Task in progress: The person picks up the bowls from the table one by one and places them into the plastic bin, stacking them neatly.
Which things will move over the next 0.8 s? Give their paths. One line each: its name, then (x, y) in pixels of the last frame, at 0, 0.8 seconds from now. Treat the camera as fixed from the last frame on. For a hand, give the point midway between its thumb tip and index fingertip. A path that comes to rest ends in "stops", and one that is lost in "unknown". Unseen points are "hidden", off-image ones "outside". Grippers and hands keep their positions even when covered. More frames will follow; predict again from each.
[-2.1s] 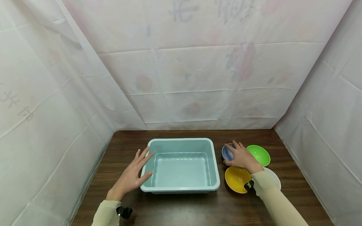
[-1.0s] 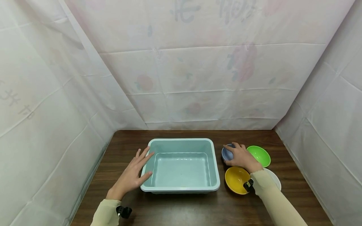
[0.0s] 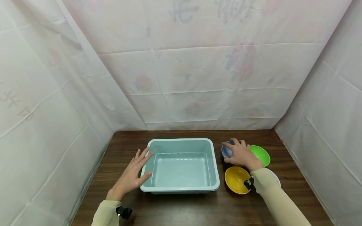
blue bowl: (232, 151) (232, 144)

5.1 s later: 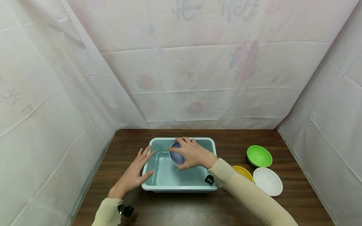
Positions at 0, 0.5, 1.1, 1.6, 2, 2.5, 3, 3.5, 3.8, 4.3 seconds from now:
blue bowl: (181, 153) (179, 156) (178, 158) (177, 161) (176, 162) stops
right hand: (167, 160) (165, 163) (164, 165) (162, 168) stops

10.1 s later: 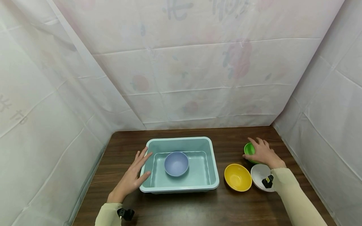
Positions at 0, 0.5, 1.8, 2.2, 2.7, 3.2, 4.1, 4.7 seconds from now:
green bowl: (256, 153) (256, 153) (255, 152) (255, 153) (255, 152) (253, 149) (247, 145) (245, 143)
right hand: (242, 147) (243, 149) (243, 151) (243, 151) (242, 151) (240, 148) (234, 145) (232, 143)

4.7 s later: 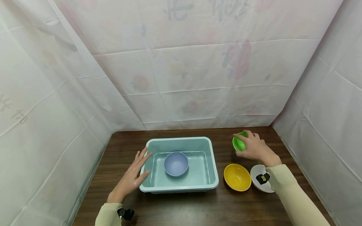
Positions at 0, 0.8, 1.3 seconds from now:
green bowl: (244, 143) (240, 141) (234, 137)
right hand: (231, 143) (227, 141) (221, 137)

